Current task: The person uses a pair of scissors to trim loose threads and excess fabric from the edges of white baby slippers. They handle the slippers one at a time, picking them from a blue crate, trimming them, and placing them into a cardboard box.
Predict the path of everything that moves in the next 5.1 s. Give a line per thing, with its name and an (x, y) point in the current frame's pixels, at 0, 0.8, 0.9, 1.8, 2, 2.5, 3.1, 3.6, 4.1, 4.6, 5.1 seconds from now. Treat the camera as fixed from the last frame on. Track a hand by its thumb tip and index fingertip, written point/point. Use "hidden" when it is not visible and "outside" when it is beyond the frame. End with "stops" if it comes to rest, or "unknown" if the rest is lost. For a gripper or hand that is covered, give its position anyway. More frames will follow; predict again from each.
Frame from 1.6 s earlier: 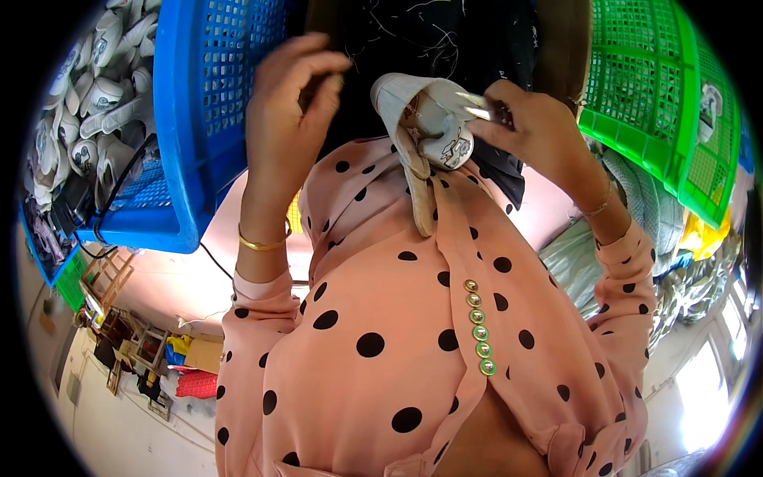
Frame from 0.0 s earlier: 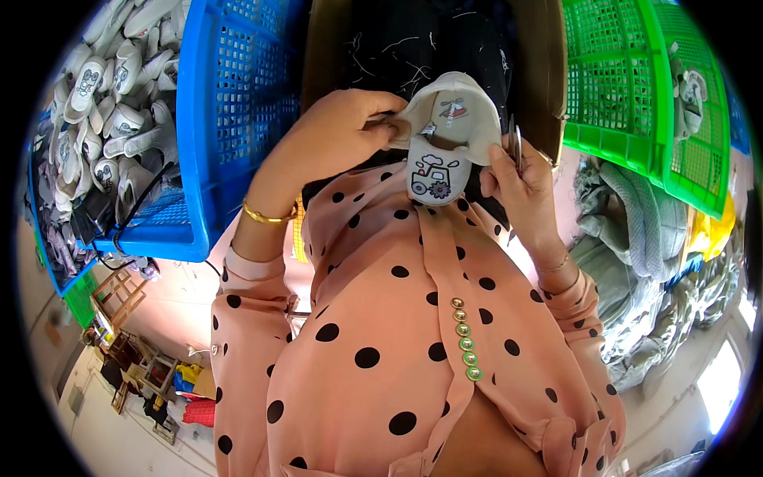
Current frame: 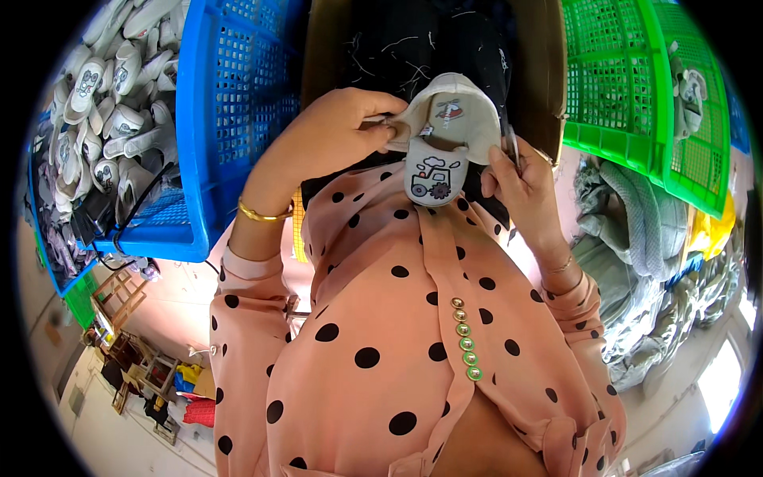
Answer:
small metal thread scissors: (513, 145) (485, 131) (486, 134) (481, 135) (480, 133) (476, 131) (497, 140) (524, 129) (519, 146) (549, 75) (587, 65)
white baby slipper with tractor print: (445, 137) (437, 174) (437, 176) (437, 176) (439, 174) (440, 174) (444, 176) (474, 137) (445, 116) (471, 11) outside
left hand: (391, 135)/(403, 118) (438, 151)/(438, 137) (443, 159)/(439, 142) (448, 142)/(451, 136) (448, 142)/(452, 136) (450, 142)/(458, 135) (428, 113)/(429, 117) (370, 46)/(382, 7) (456, 147)/(460, 122) (495, 59)/(485, 30) (530, 47)/(541, 28)
right hand: (486, 149)/(493, 162) (485, 144)/(494, 150) (483, 145)/(492, 150) (519, 151)/(513, 149) (516, 146)/(511, 146) (512, 148)/(505, 148) (482, 163)/(502, 141) (513, 136)/(515, 97) (493, 157)/(512, 111) (530, 72)/(540, 54) (553, 42)/(535, 36)

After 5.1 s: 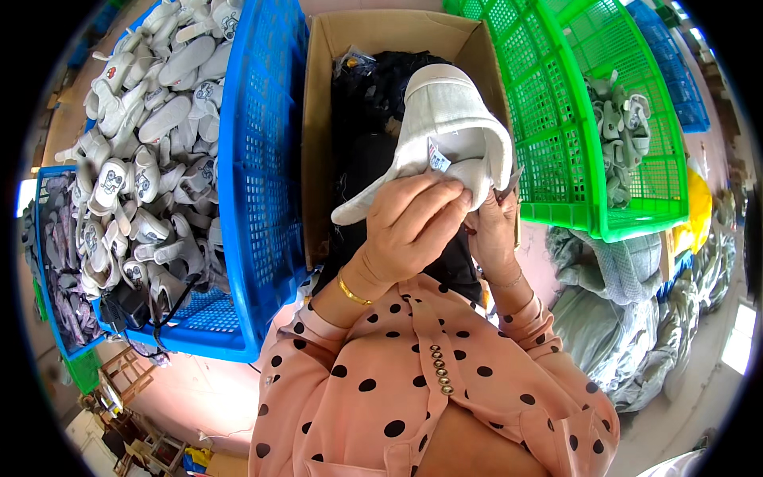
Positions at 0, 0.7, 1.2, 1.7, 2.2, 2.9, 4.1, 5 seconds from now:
small metal thread scissors: (510, 186) (520, 179) (496, 184) (466, 203) (410, 179) hidden (460, 244) (448, 245)
white baby slipper with tractor print: (453, 137) (453, 163) hidden hidden hidden hidden hidden hidden
white baby slipper with tractor print: hidden hidden hidden hidden (202, 148) (439, 250) (428, 270) (431, 271)
left hand: (459, 205)/(463, 193) (365, 218)/(356, 218) (214, 181)/(217, 169) (242, 169)/(244, 164) (200, 176)/(209, 147) (452, 346)/(467, 341) (425, 234)/(420, 235) (435, 231)/(426, 230)
right hand: (482, 177)/(471, 173) (504, 179)/(498, 173) (512, 172)/(491, 178) (479, 191)/(457, 201) (396, 186)/(380, 203) (471, 215)/(471, 224) (447, 250)/(445, 268) (442, 252)/(466, 252)

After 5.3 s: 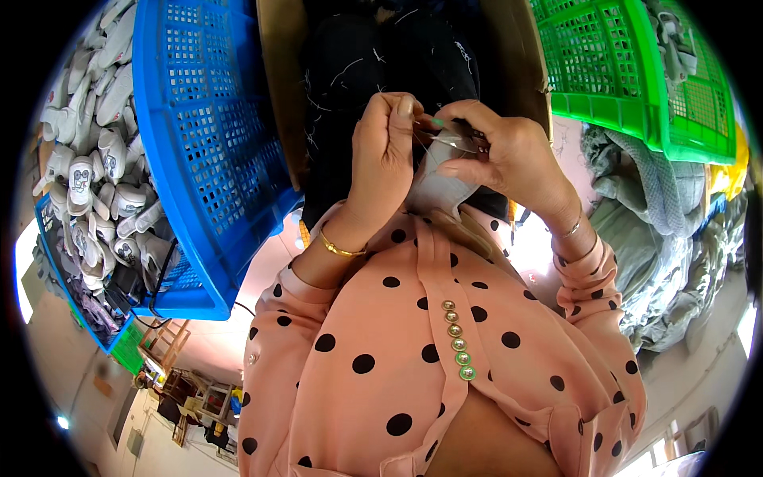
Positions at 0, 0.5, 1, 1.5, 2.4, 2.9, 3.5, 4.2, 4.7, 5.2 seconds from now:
small metal thread scissors: (455, 137) (487, 126) (485, 124) (479, 129) (476, 127) (474, 126) (473, 127) (475, 147) (452, 147) (463, 119)
left hand: (407, 99)/(416, 114) (411, 156)/(419, 103) (423, 154)/(420, 155) (419, 149)/(416, 136) (424, 158)/(423, 152) (415, 147)/(420, 150) (425, 152)/(420, 157) (440, 150)/(434, 154) (438, 153)/(433, 155) (363, 119)/(354, 119)
right hand: (445, 167)/(454, 123) (463, 148)/(460, 124) (453, 142)/(461, 123) (447, 145)/(462, 124) (444, 145)/(462, 125) (443, 145)/(460, 126) (442, 144)/(457, 125) (474, 157)/(506, 146) (453, 165)/(482, 141) (452, 129)/(477, 120)

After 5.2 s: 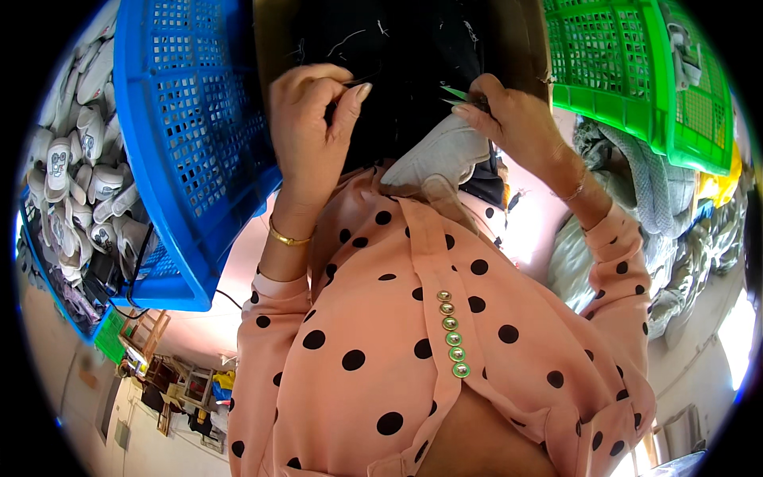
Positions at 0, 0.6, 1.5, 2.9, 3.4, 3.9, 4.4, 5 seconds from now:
small metal thread scissors: (467, 100) (446, 67) (454, 150) (453, 125) (457, 142) (469, 124) (463, 88) (444, 118)
white baby slipper with tractor print: (439, 159) (425, 154) (404, 215) (410, 209) (406, 201) (411, 190) (403, 177) (399, 172)
left hand: (362, 92)/(352, 92) (390, 179)/(399, 147) (406, 160)/(415, 164) (404, 152)/(412, 171) (379, 151)/(379, 157) (406, 143)/(408, 132) (352, 91)/(363, 96) (386, 109)/(393, 116)
right hand: (455, 109)/(481, 102) (431, 77)/(463, 88) (426, 171)/(427, 161) (439, 156)/(460, 143) (426, 165)/(429, 156) (448, 147)/(459, 114) (436, 104)/(427, 118) (428, 138)/(470, 119)

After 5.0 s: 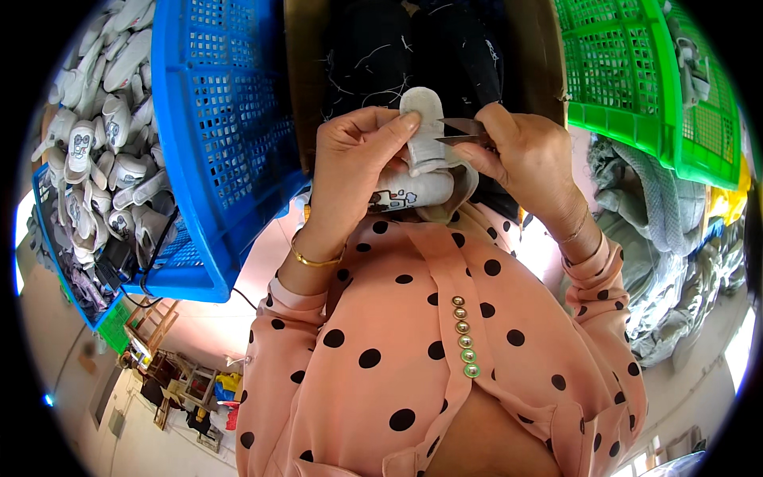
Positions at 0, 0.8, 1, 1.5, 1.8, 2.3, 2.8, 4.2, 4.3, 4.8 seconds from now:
small metal thread scissors: (467, 131) (469, 124) (467, 98) (519, 83) (491, 92) (532, 89) (558, 108) (482, 118) (485, 115) (489, 149)
white baby slipper with tractor print: (424, 179) (429, 182) (435, 182) (429, 169) (441, 176) (447, 153) (471, 114) (465, 183) stops
left hand: (416, 119)/(421, 126) (417, 134)/(426, 139) (418, 134)/(424, 136) (402, 99)/(414, 107) (428, 105)/(428, 106) (351, 74)/(339, 43) (475, 116)/(473, 95) (445, 150)/(447, 144) (444, 147)/(443, 140) (457, 151)/(453, 134)
right hand: (453, 149)/(491, 133) (444, 141)/(472, 124) (471, 102)/(489, 79) (481, 81)/(492, 68) (445, 111)/(463, 118) (479, 95)/(483, 112) (487, 104)/(524, 63) (471, 122)/(469, 117) (481, 131)/(494, 124) (488, 163)/(526, 154)

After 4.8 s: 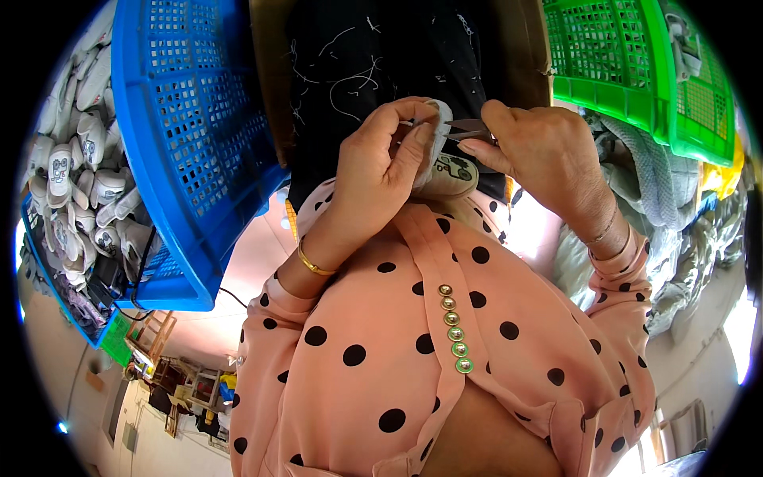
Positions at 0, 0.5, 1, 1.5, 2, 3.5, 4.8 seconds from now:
small metal thread scissors: (470, 130) (467, 133) (466, 132) (462, 125) (469, 96) (427, 95) (424, 93)
white baby slipper with tractor print: (442, 165) (443, 166) (446, 165) (444, 164) (413, 163) (410, 151) (407, 149)
left hand: (434, 134)/(430, 116) (437, 143)/(434, 129) (436, 135)/(434, 126) (431, 132)/(426, 124) (308, 82)/(309, 72) (360, 120)/(368, 102) (377, 133)/(377, 120)
right hand: (470, 145)/(511, 134) (473, 150)/(512, 134) (472, 147)/(509, 136) (470, 135)/(510, 130) (446, 111)/(445, 122) (402, 114)/(418, 129) (401, 103)/(415, 124)

